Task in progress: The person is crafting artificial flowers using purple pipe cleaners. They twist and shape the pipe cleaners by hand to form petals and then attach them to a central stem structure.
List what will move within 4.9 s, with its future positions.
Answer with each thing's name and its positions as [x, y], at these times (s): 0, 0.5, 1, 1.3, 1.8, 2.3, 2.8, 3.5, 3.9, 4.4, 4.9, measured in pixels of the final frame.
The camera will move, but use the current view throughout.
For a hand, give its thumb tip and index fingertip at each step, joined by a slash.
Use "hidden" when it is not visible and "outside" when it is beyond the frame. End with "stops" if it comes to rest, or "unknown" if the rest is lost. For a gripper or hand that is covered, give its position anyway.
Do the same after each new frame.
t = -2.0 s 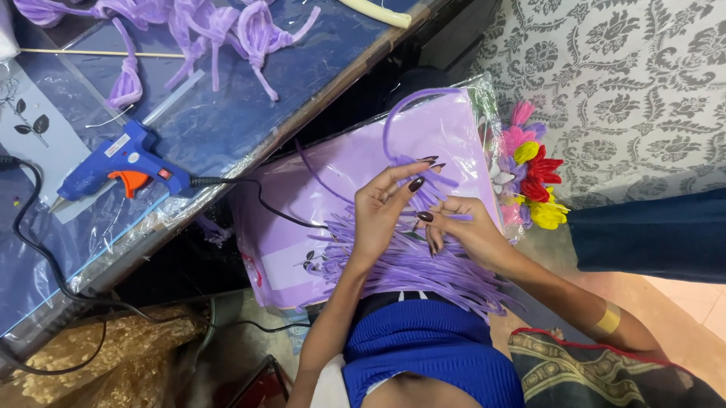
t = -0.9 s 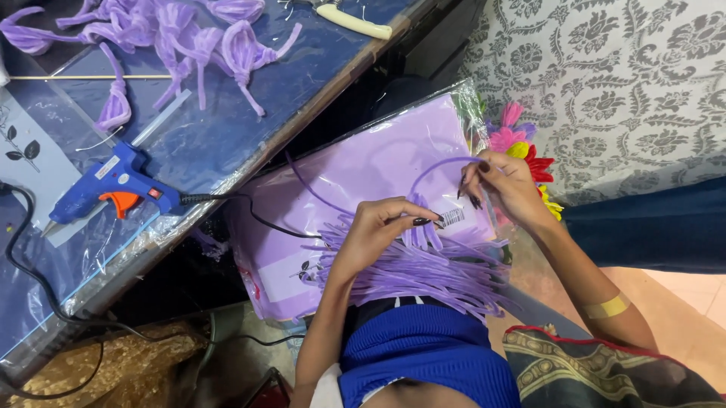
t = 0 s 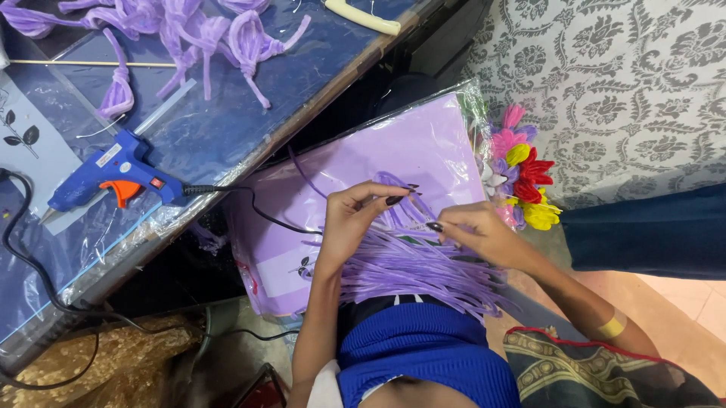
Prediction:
purple pipe cleaner petal: [400, 199] [396, 191] [396, 194] [410, 195] [430, 217] [432, 205] [427, 194] [430, 213] [435, 223] [434, 225] [433, 231]
left hand: [402, 195]/[411, 186] [421, 199]/[415, 178] [415, 204]/[410, 186] [414, 203]/[427, 200] [449, 218]/[450, 212] [433, 210]/[448, 210] [423, 202]/[446, 197] [445, 229]/[453, 221] [454, 242]/[460, 233] [451, 243]/[458, 235] [455, 249]/[461, 238]
right hand: [439, 226]/[436, 238] [420, 230]/[422, 237] [421, 238]/[415, 238] [457, 173]/[446, 169] [430, 190]/[421, 188] [431, 179]/[420, 193] [438, 182]/[435, 183] [449, 207]/[421, 191] [456, 214]/[433, 209] [453, 217]/[434, 209] [454, 215]/[448, 218]

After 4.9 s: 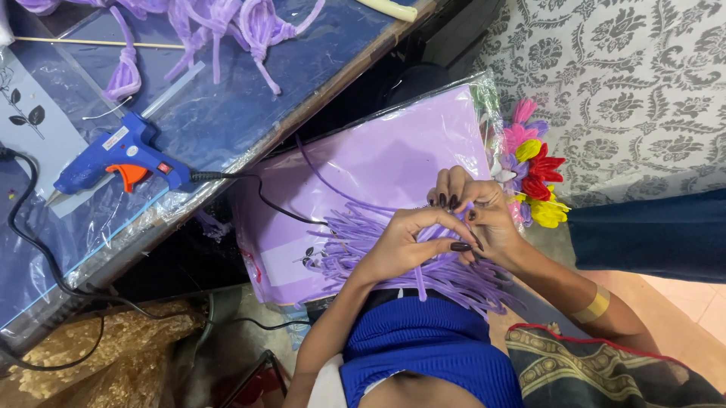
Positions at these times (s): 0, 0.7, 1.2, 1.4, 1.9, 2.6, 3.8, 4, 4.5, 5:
purple pipe cleaner petal: [442, 227] [441, 223] [430, 193] [427, 192] [423, 191] [421, 191] [438, 208] [435, 182] stops
left hand: [465, 246]/[472, 235] [464, 234]/[472, 226] [422, 194]/[441, 183] [422, 196]/[435, 182] [426, 193]/[432, 175] [429, 190]/[431, 170] [418, 228]/[435, 230] [417, 206]/[440, 205] [437, 205]/[457, 201] [432, 199]/[450, 192]
right hand: [466, 211]/[458, 214] [460, 199]/[458, 205] [461, 177]/[448, 191] [451, 204]/[449, 190] [450, 193]/[444, 190] [440, 201]/[434, 192] [447, 212]/[460, 213] [449, 183]/[439, 172] [443, 175]/[442, 164] [468, 182]/[471, 175]

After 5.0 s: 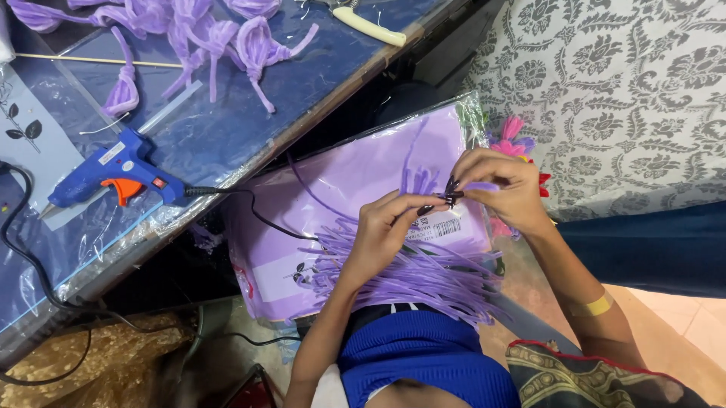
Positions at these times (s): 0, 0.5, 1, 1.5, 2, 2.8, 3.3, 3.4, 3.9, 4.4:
purple pipe cleaner petal: [422, 193] [424, 197] [420, 196] [420, 197] [424, 204] [433, 207] [431, 212] [430, 211] [420, 201] [410, 203]
left hand: [421, 211]/[438, 204] [419, 215]/[442, 207] [429, 215]/[440, 204] [427, 213]/[440, 205] [431, 233]/[449, 211] [431, 226]/[452, 215] [431, 233]/[444, 229] [433, 235]/[444, 231] [428, 225]/[435, 222] [428, 224]/[431, 214]
right hand: [456, 195]/[459, 188] [442, 197]/[447, 194] [448, 185]/[460, 183] [444, 193]/[453, 190] [447, 197]/[445, 184] [431, 192]/[432, 189] [429, 193]/[424, 195] [428, 195]/[425, 195] [438, 208]/[437, 199] [427, 205]/[429, 199]

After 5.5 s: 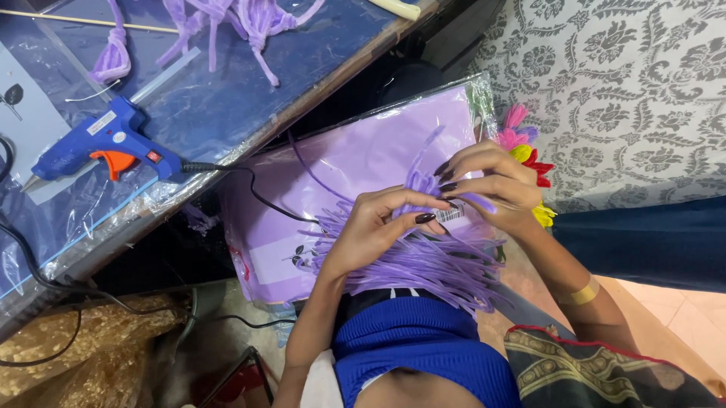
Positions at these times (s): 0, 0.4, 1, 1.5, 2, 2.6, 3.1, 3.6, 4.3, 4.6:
purple pipe cleaner petal: [420, 193] [424, 186] [427, 181] [441, 196] [416, 169] [428, 167] [456, 207] [434, 186] [435, 182] [448, 201]
left hand: [432, 216]/[448, 205] [416, 200]/[442, 196] [412, 195]/[445, 205] [415, 203]/[449, 219] [414, 177]/[424, 154] [415, 161]/[423, 157] [446, 203]/[445, 205] [433, 188]/[439, 192] [427, 184]/[439, 176] [437, 203]/[451, 199]
right hand: [448, 195]/[449, 192] [469, 194]/[451, 190] [445, 184]/[439, 183] [455, 183]/[447, 184] [437, 179]/[427, 171] [439, 182]/[438, 187] [467, 193]/[464, 208] [449, 183]/[447, 189] [451, 195]/[450, 209] [472, 214]/[468, 178]

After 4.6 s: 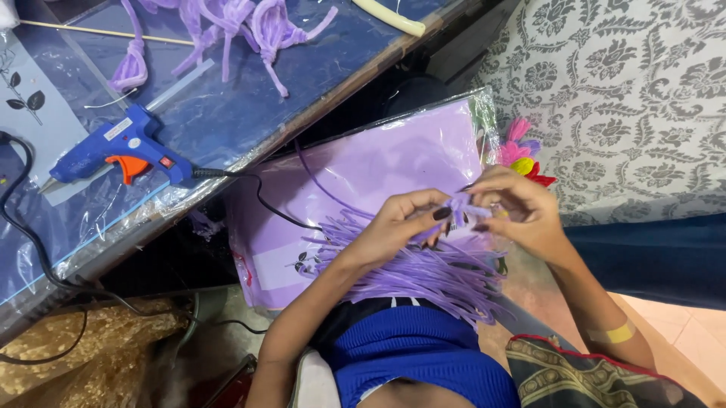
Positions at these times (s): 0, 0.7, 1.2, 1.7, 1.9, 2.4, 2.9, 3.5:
purple pipe cleaner petal: [451, 211] [466, 214] [473, 223] [472, 223] [466, 224] [470, 228] [460, 200] [425, 206]
left hand: [441, 213]/[454, 209] [462, 218]/[472, 202] [467, 228]/[480, 214] [474, 229]/[478, 228] [464, 227]/[466, 226] [462, 223]/[469, 223] [449, 193]/[455, 196] [443, 206]/[445, 200]
right hand: [476, 225]/[472, 189] [482, 217]/[458, 194] [482, 227]/[469, 209] [479, 225]/[468, 219] [472, 230]/[462, 220] [473, 225]/[504, 209] [466, 190]/[485, 175] [482, 208]/[464, 194]

